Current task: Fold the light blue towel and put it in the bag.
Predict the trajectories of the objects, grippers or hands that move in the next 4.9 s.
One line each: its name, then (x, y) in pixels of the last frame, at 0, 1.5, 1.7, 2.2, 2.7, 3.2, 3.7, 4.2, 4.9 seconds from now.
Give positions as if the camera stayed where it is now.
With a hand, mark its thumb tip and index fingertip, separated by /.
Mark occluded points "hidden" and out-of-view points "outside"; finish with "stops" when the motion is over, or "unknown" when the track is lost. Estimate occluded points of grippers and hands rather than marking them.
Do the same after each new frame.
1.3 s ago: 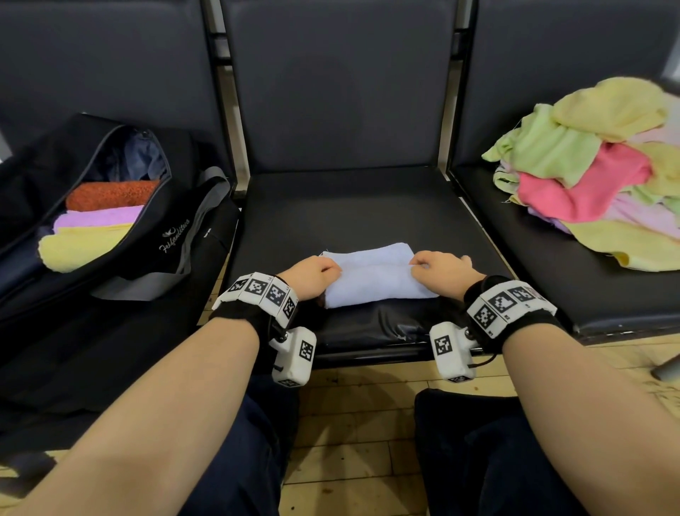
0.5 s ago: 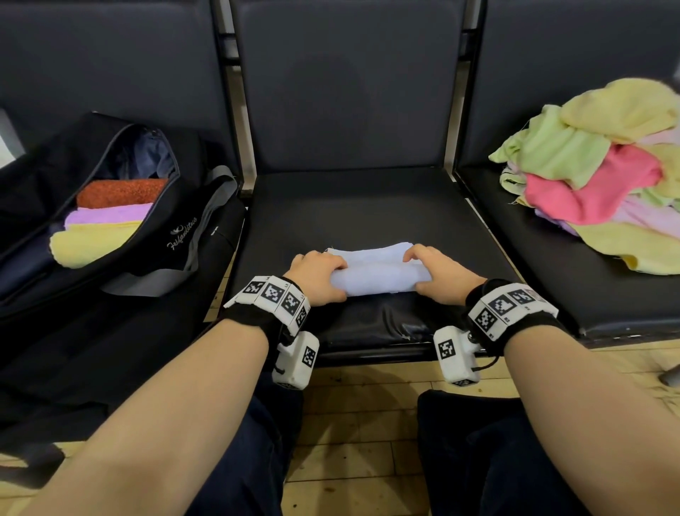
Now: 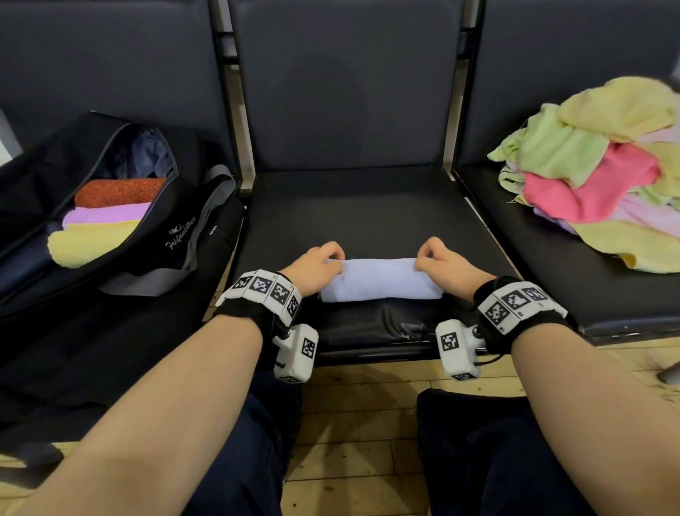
light blue towel: (380, 280) (375, 251) (376, 248) (368, 267) (355, 262) (214, 247) (14, 177) (66, 251) (96, 262)
left hand: (337, 265)/(342, 264) (330, 255)/(325, 251) (325, 262)/(330, 237) (335, 266)/(330, 255) (315, 249)/(310, 240) (162, 225)/(159, 216) outside (25, 240)/(33, 243) (60, 260)/(66, 246)
right hand: (416, 263)/(419, 263) (420, 251)/(429, 228) (419, 260)/(423, 234) (411, 267)/(414, 236) (401, 259)/(401, 243) (287, 228)/(290, 214) (89, 165)/(97, 152) (108, 241)/(123, 239) (133, 251)/(115, 242)

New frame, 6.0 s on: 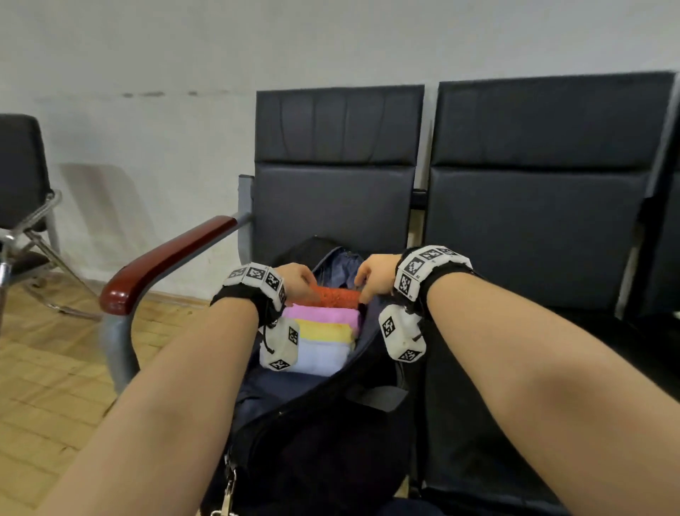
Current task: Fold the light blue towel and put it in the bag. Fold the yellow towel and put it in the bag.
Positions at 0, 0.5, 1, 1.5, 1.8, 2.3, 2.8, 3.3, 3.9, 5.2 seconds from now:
yellow towel: outside outside outside outside outside outside outside outside outside (577, 396)
left hand: (319, 301)/(316, 294) (523, 363)/(507, 333) outside outside outside outside outside outside outside (535, 331)/(534, 335)
right hand: (362, 305)/(359, 291) (609, 378)/(587, 344) outside outside outside outside outside outside outside (676, 393)/(661, 388)

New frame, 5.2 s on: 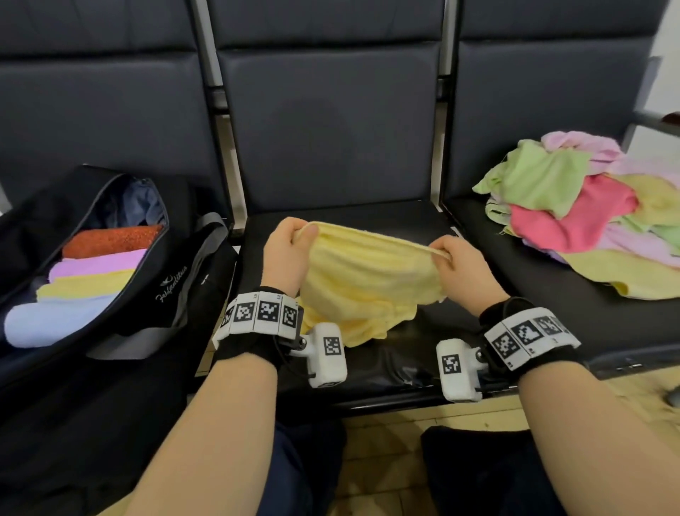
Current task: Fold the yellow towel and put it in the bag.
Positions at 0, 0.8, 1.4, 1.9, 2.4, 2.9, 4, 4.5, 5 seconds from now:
yellow towel: (367, 279) (381, 301) (409, 285) (392, 287) (405, 281) (394, 301) (398, 285) (385, 293) (396, 296)
left hand: (311, 224)/(314, 229) (372, 242)/(373, 247) (397, 279)/(392, 279) (385, 229)/(392, 227) (390, 255)/(391, 252) (391, 249)/(399, 244) (341, 210)/(342, 210) (384, 234)/(380, 227) (399, 245)/(404, 240)
right hand: (436, 253)/(427, 252) (414, 262)/(414, 260) (463, 226)/(460, 224) (415, 255)/(416, 252) (445, 223)/(446, 219) (400, 278)/(400, 273) (447, 239)/(448, 235) (418, 250)/(408, 239) (407, 250)/(409, 248)

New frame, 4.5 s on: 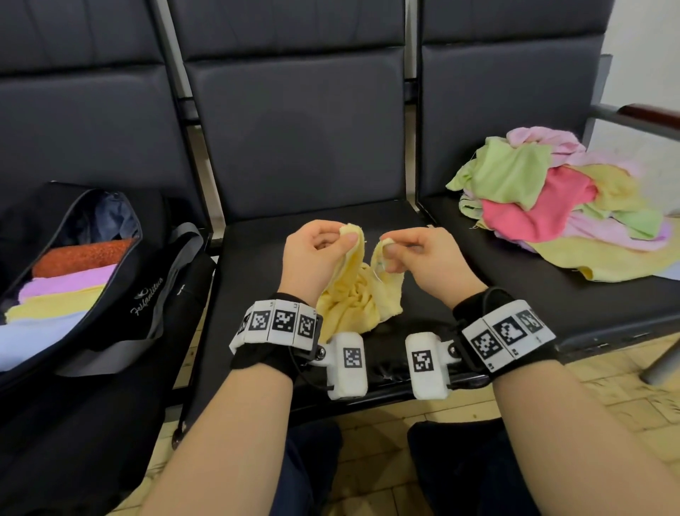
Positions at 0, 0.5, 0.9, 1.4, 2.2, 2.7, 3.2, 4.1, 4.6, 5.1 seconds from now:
yellow towel: (358, 289) (368, 292) (370, 296) (360, 302) (362, 268) (343, 265) (352, 272) (340, 273) stops
left hand: (354, 233)/(349, 226) (369, 242)/(374, 237) (371, 248)/(383, 241) (367, 262)/(373, 252) (304, 219)/(308, 210) (244, 214)/(247, 207) (264, 213)/(267, 208) (224, 227)/(233, 223) (216, 229)/(224, 228) (216, 229)/(221, 228)
right hand: (390, 246)/(379, 236) (378, 246)/(380, 244) (383, 242)/(379, 239) (383, 247)/(371, 233) (405, 216)/(399, 212) (427, 245)/(439, 261) (404, 247)/(414, 230) (470, 236)/(457, 226) (442, 244)/(444, 237) (459, 229)/(460, 230)

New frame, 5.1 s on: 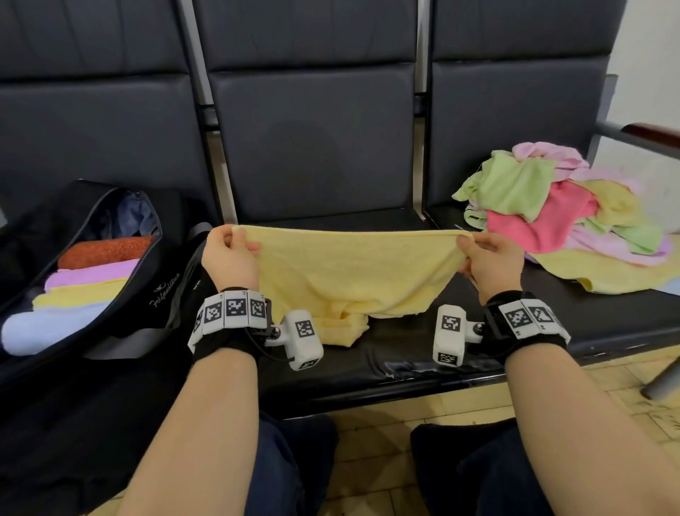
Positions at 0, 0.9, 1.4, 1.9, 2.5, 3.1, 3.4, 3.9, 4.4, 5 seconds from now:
yellow towel: (348, 275) (387, 221) (392, 283) (376, 277) (374, 287) (368, 289) (357, 279) (362, 181) (369, 258) (333, 148)
left hand: (234, 229)/(238, 229) outside (272, 86)/(271, 98) (369, 93)/(363, 104) (374, 107)/(377, 98) (367, 112)/(365, 92) (342, 81)/(348, 59) outside outside (262, 66)/(265, 49)
right hand: (462, 237)/(463, 239) outside (520, 94)/(524, 110) (378, 78)/(396, 99) (402, 133)/(358, 115) (377, 143)/(383, 113) (389, 184)/(380, 172) (456, 16)/(451, 32) outside (398, 87)/(404, 88)

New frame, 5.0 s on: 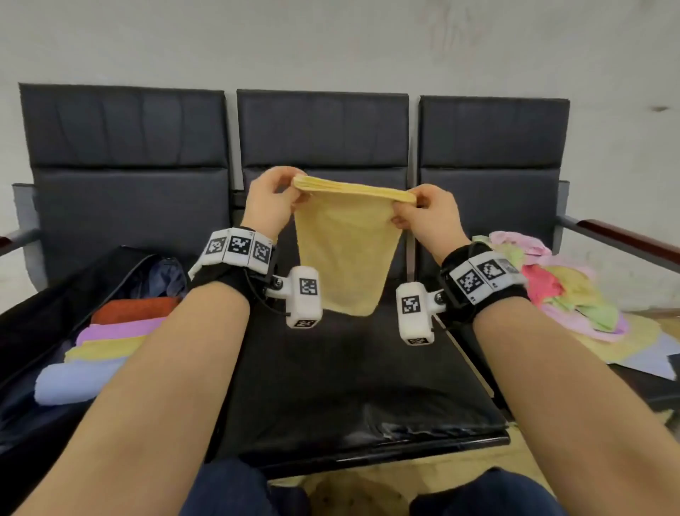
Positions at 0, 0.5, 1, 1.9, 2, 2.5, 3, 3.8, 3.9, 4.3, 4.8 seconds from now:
yellow towel: (346, 243) (334, 328) (340, 343) (344, 347) (344, 347) (344, 347) (345, 345) (350, 355) (350, 355) (350, 354) (351, 361)
left hand: (299, 187)/(303, 177) (297, 364)/(305, 358) (301, 374)/(310, 367) (312, 386)/(316, 387) (313, 389)/(316, 388) (316, 391)/(319, 389) (315, 388)/(313, 382) (320, 379)/(329, 380) (316, 378)/(331, 383) (330, 405)/(326, 382) (321, 372)/(317, 369)
right hand: (394, 205)/(399, 206) (372, 368)/(375, 361) (378, 380)/(383, 377) (387, 380)/(389, 370) (388, 377)/(380, 369) (387, 393)/(378, 386) (391, 378)/(379, 374) (395, 372)/(382, 379) (393, 374)/(383, 381) (399, 392)/(378, 379) (395, 368)/(379, 368)

